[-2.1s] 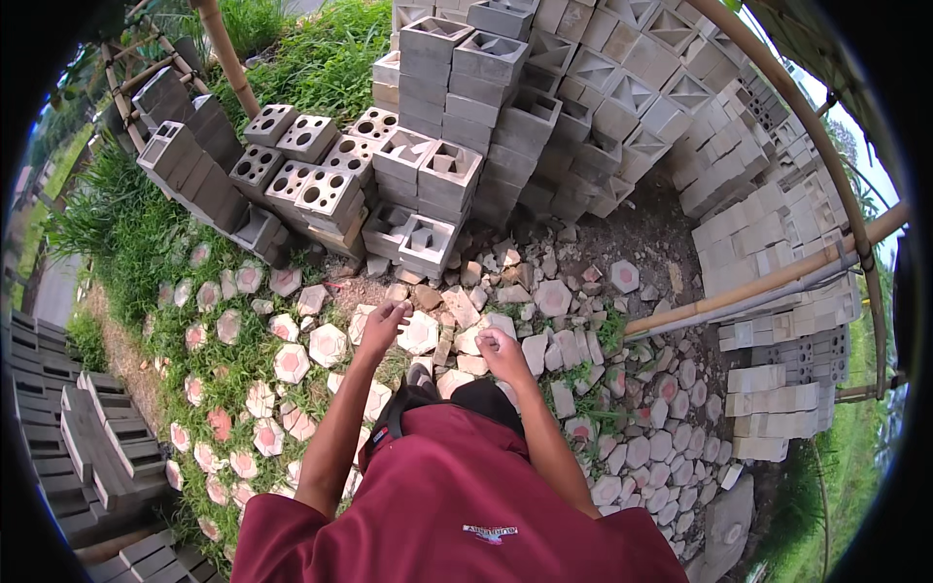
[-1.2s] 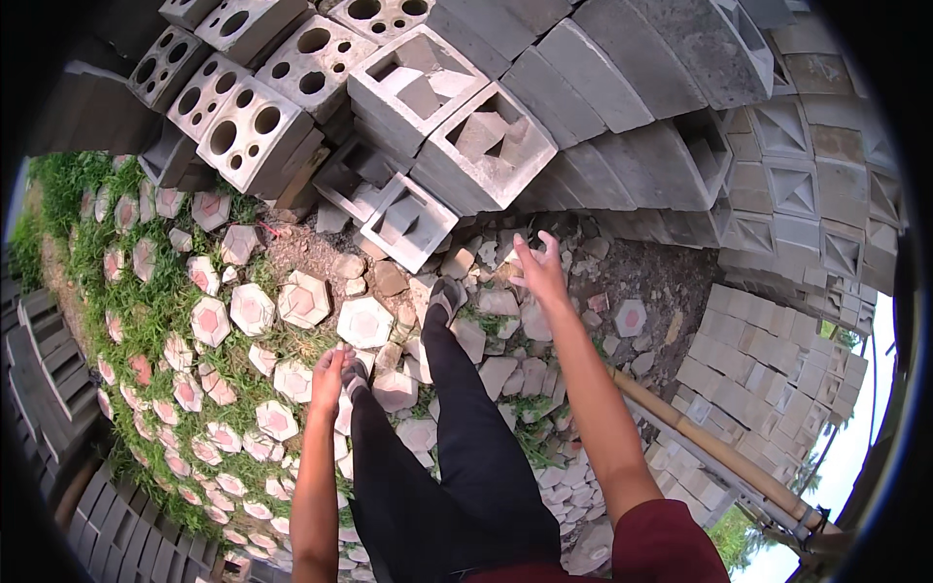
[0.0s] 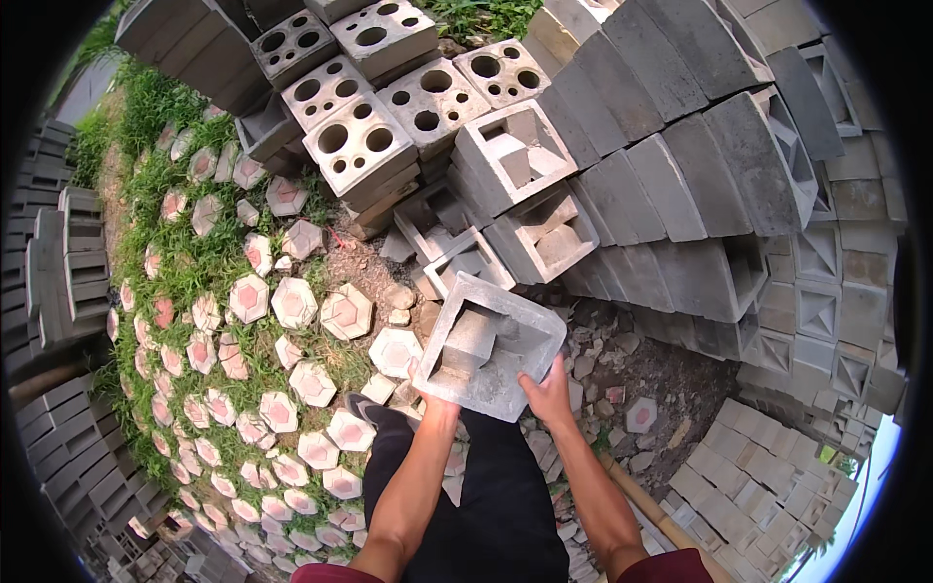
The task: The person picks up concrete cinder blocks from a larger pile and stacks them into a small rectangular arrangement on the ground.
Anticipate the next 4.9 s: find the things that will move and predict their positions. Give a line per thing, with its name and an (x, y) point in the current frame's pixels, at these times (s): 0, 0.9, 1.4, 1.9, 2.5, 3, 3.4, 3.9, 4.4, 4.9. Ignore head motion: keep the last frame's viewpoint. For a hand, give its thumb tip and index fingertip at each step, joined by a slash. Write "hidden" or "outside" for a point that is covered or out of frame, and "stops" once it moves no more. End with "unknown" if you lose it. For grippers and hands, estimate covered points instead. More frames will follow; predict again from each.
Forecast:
square gray patterned concrete block: (490, 347) (165, 561) outside outside outside outside outside outside outside outside
left hand: (413, 357)/(439, 333) outside/(164, 572) outside outside outside outside outside outside outside outside
right hand: (523, 373)/(545, 341) (144, 525)/(140, 518) (142, 564)/(150, 570) (153, 582)/outside outside outside outside outside outside outside/(168, 581)

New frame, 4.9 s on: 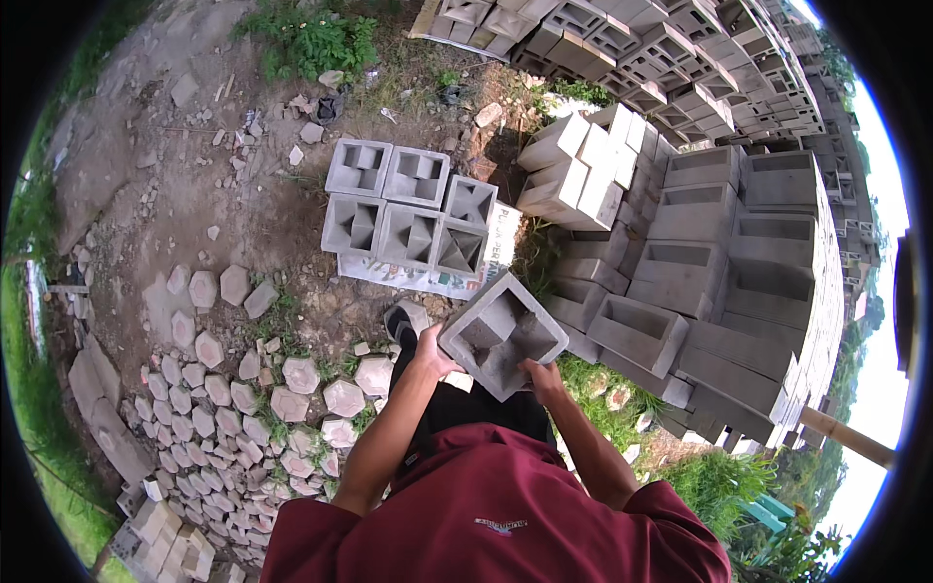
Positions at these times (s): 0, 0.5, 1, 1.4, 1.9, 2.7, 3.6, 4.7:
square gray patterned concrete block: (503, 337) (512, 256) (495, 216) (489, 209) (482, 208) (482, 210) (481, 208) (501, 200)
left hand: (444, 319)/(468, 320) (466, 274)/(477, 267) (457, 234)/(464, 230) (453, 222)/(460, 222) (448, 222)/(453, 223) (448, 225)/(455, 236) (449, 222)/(454, 234) (478, 267)/(480, 259)
right hand: (524, 363)/(523, 355) (534, 270)/(531, 265) (513, 225)/(512, 223) (506, 218)/(507, 215) (500, 215)/(501, 214) (501, 218)/(500, 215) (500, 217)/(500, 214) (527, 210)/(519, 202)

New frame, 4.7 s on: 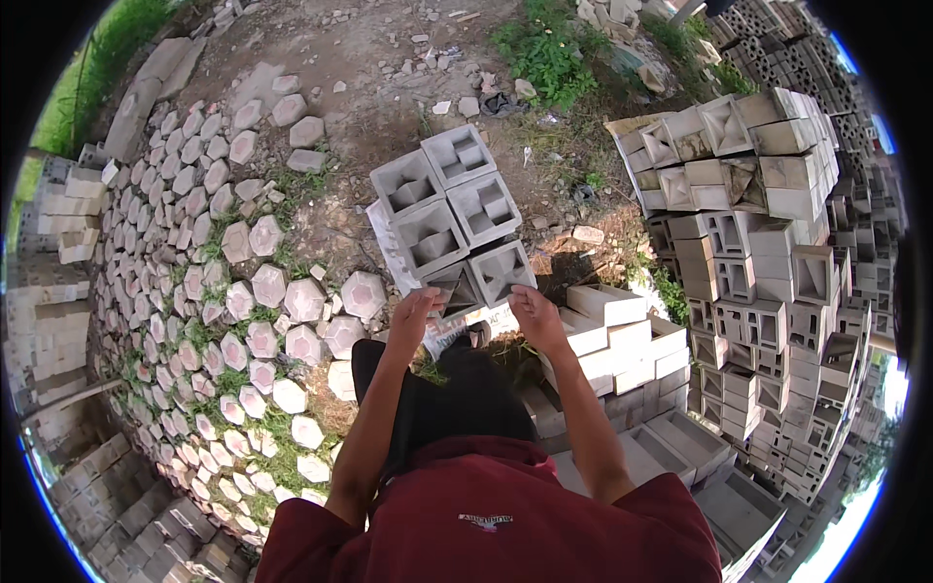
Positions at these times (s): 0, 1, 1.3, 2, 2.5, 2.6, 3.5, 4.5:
left hand: (426, 295)/(436, 293) (211, 479)/(215, 468) (213, 468)/(217, 459) (162, 472)/(163, 466) (159, 514)/(161, 509) (161, 520)/(163, 515) (173, 555)/(172, 550) (190, 571)/(189, 568)
right hand: (512, 301)/(515, 291) (200, 438)/(198, 426) (192, 434)/(193, 427) (141, 445)/(145, 441) (134, 474)/(138, 471) (135, 481)/(140, 479) (157, 537)/(160, 535) (173, 557)/(175, 555)

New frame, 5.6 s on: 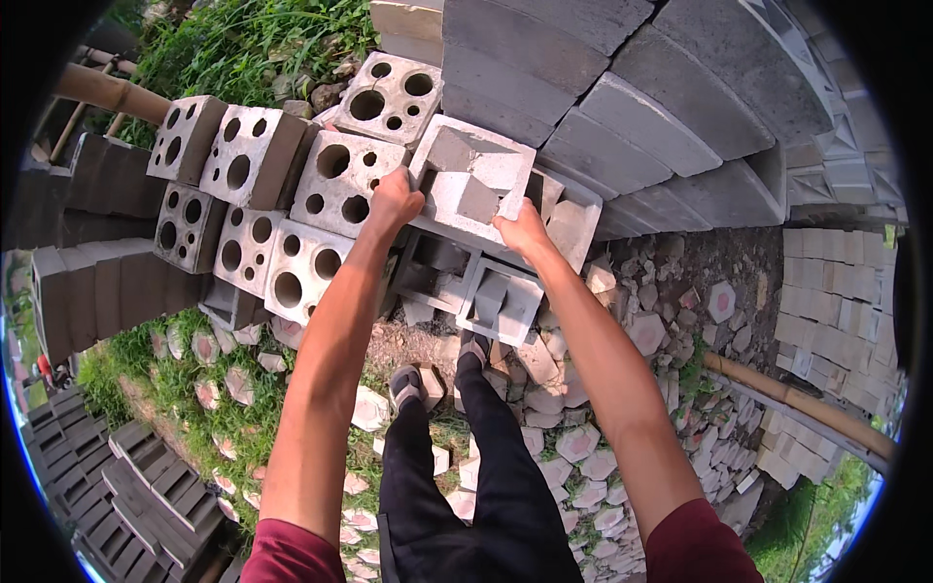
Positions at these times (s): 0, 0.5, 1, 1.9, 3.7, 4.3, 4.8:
square gray patterned concrete block: (471, 178) (450, 366) (285, 517) outside outside outside outside
left hand: (407, 195)/(402, 187) (383, 338)/(420, 333) (223, 517)/(232, 479) outside outside outside outside
right hand: (492, 220)/(515, 204) (505, 390)/(511, 356) (367, 535)/(345, 445) outside outside outside outside

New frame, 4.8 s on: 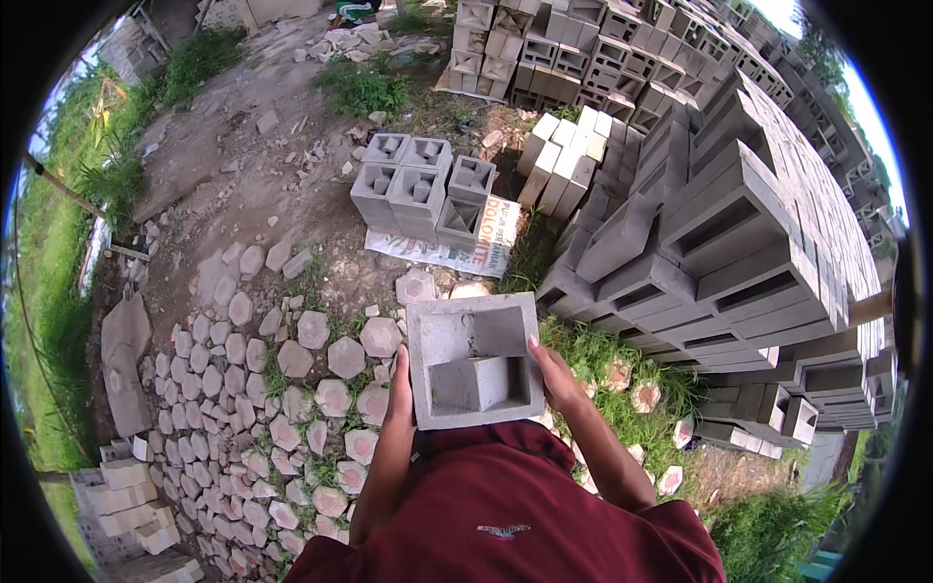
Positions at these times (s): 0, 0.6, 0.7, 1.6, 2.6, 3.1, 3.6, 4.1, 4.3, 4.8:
square gray patterned concrete block: (475, 360) (452, 196) (458, 182) (494, 162) (476, 178) stops
left hand: (399, 348)/(429, 343) (393, 177)/(418, 192) (400, 162)/(423, 179) (457, 156)/(462, 169) (448, 183)/(461, 192) (447, 191)/(459, 196) (446, 191)/(452, 188) stops
right hand: (533, 341)/(516, 352) (479, 204)/(483, 202) (486, 192)/(490, 194) (516, 173)/(514, 178) (493, 188)/(492, 188) (493, 194)/(495, 194) (489, 192)/(491, 193) (486, 191)/(486, 190) stops

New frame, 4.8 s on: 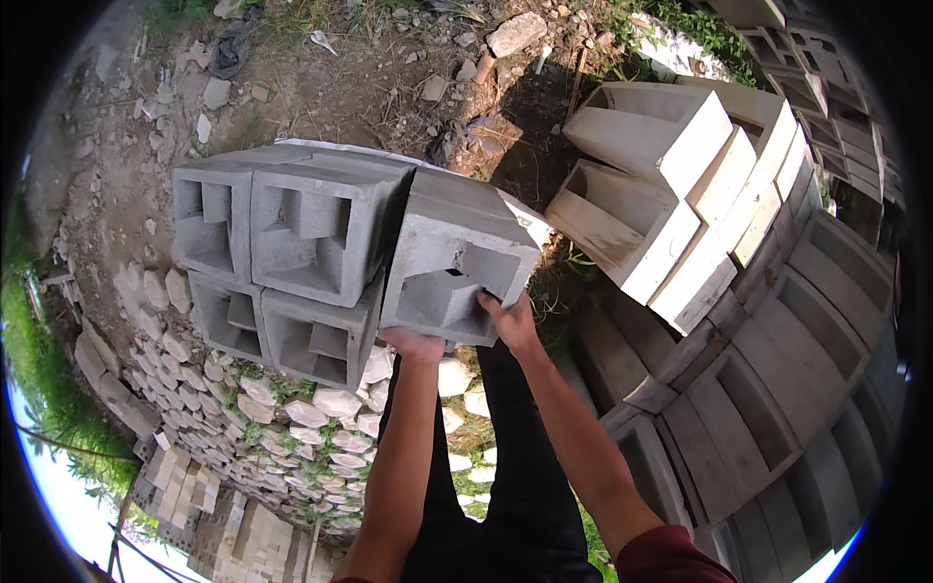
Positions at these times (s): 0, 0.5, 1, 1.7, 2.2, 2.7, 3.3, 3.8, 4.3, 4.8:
left hand: (387, 298)/(405, 273) (381, 307)/(396, 280) (383, 299)/(402, 275) (388, 298)/(411, 274) (388, 297)/(411, 275) (362, 323)/(388, 304) outside/(331, 558) outside outside outside
right hand: (484, 305)/(492, 273) (487, 300)/(500, 267) (552, 264)/(511, 248) (529, 258)/(508, 246) (520, 257)/(501, 250) (553, 268)/(519, 266) outside outside outside outside

